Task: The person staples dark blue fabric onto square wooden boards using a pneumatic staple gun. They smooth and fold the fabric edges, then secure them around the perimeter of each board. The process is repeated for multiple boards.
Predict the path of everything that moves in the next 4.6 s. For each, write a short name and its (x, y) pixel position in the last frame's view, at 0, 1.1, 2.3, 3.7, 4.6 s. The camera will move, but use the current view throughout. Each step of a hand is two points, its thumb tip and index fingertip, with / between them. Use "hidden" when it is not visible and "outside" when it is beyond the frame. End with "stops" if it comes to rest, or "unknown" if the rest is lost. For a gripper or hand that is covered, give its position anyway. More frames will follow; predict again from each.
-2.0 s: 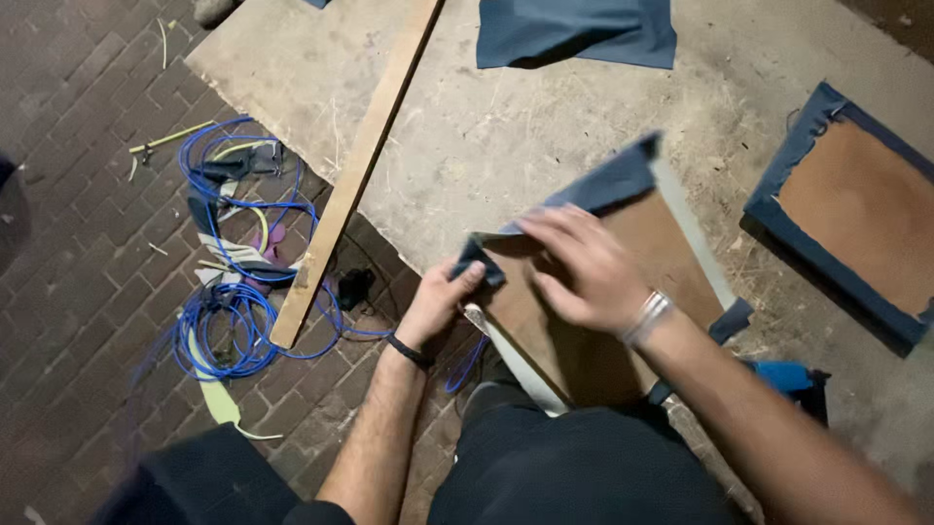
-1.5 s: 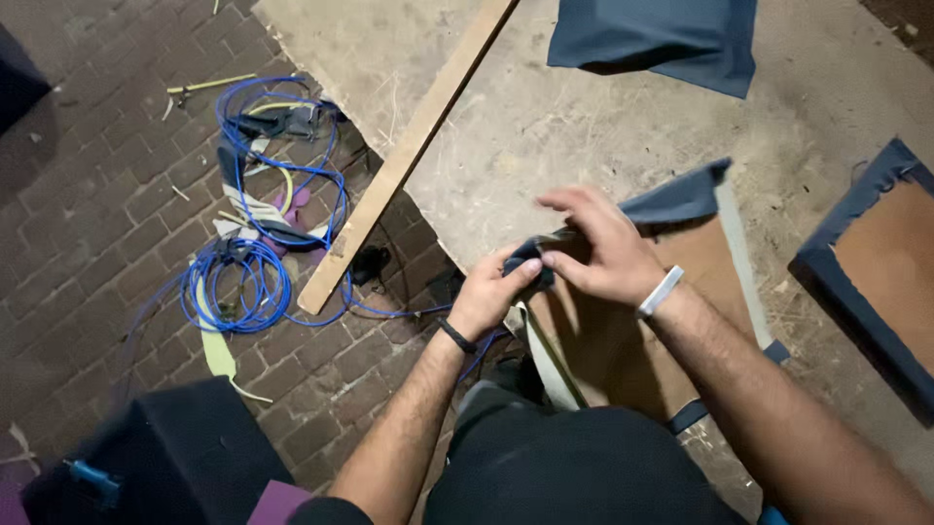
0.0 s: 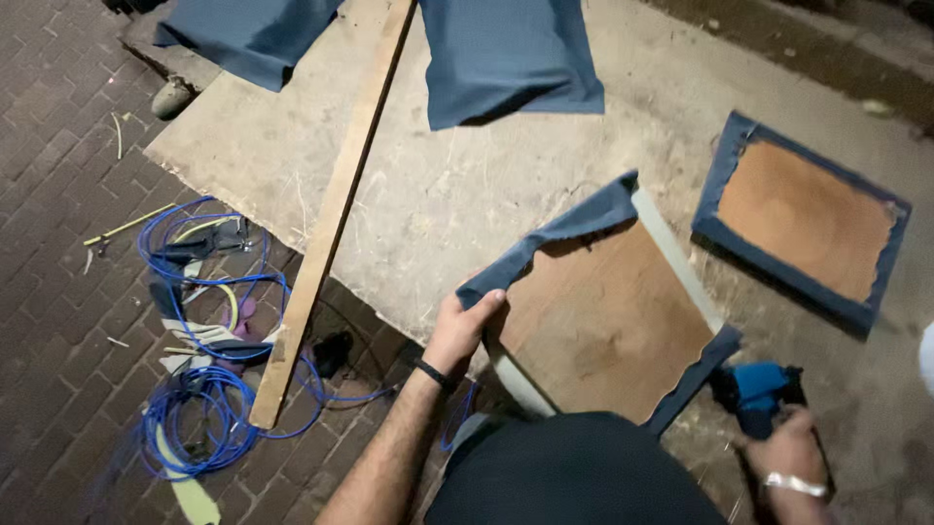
wooden board partly wrapped in dark blue fabric: (601, 314) (601, 291) (609, 295) (586, 315) (602, 313)
blue and black pneumatic staple gun: (765, 405) (563, 318) (754, 368) (721, 309) (616, 276)
left hand: (497, 294)/(493, 274) (498, 305)/(501, 269) (535, 213)/(577, 233) (555, 270)/(567, 209) (542, 285)/(565, 221)
right hand: (723, 431)/(787, 405) (568, 369)/(581, 357) (570, 233)/(564, 265) (696, 331)/(711, 322) (603, 317)/(627, 303)

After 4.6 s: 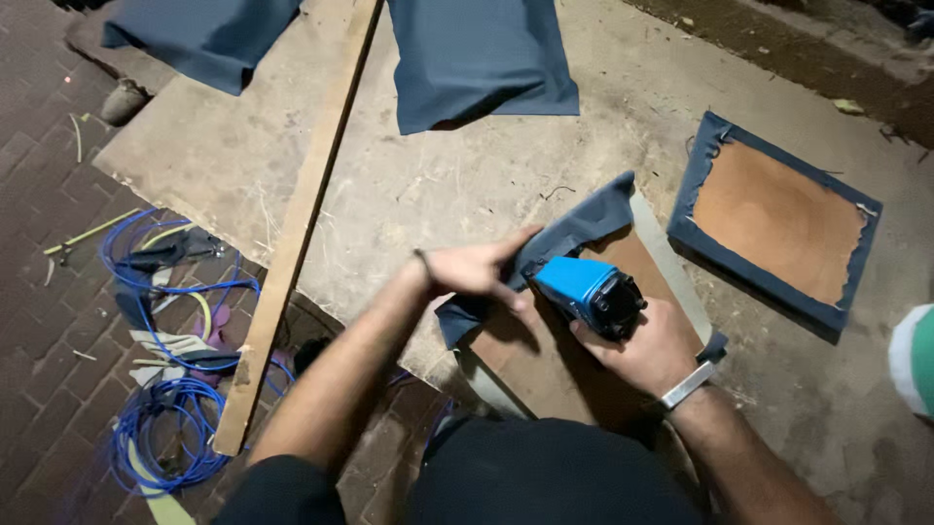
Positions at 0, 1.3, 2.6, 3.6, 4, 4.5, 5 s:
wooden board partly wrapped in dark blue fabric: (581, 330) (567, 316) (534, 299) (562, 363) (569, 353) (562, 342) (559, 354)
blue and black pneumatic staple gun: (591, 296) (605, 325) (754, 442) (754, 442) (754, 442) (744, 421) (719, 329)
left hand: (520, 303)/(543, 235) (460, 331)/(488, 263) (481, 256)/(470, 259) (549, 202)/(578, 201) (557, 211)/(570, 208) (574, 217)/(572, 196) (573, 225)/(558, 195)
right hand: (581, 334)/(606, 318) (586, 362)/(605, 350) (579, 417)/(595, 402) (570, 229)/(577, 215) (569, 235)/(573, 227) (711, 421)/(771, 402) (703, 329)/(713, 319)

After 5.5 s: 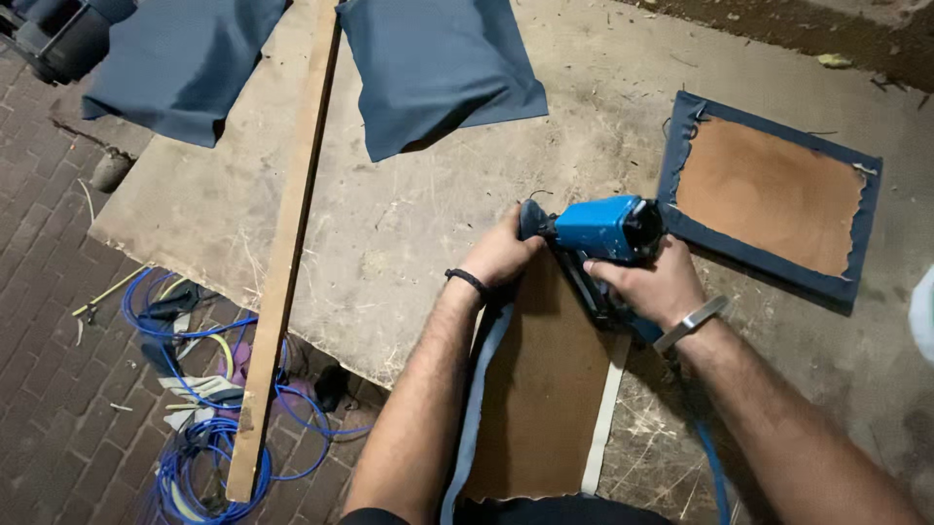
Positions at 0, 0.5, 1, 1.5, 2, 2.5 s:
wooden board partly wrapped in dark blue fabric: (543, 379) (533, 347) (565, 320) (547, 340) (549, 330) (565, 334)
blue and black pneumatic staple gun: (606, 248) (717, 394) outside stops
left hand: (538, 241)/(522, 207) (399, 422)/(444, 399) (473, 348)/(474, 310) (466, 346)/(461, 307) (456, 354)/(462, 333) (463, 366)/(477, 306)
right hand: (590, 268)/(603, 249) (685, 405)/(721, 368) (525, 338)/(510, 301) (442, 358)/(427, 328) (474, 379)/(449, 378) (474, 402)/(460, 394)

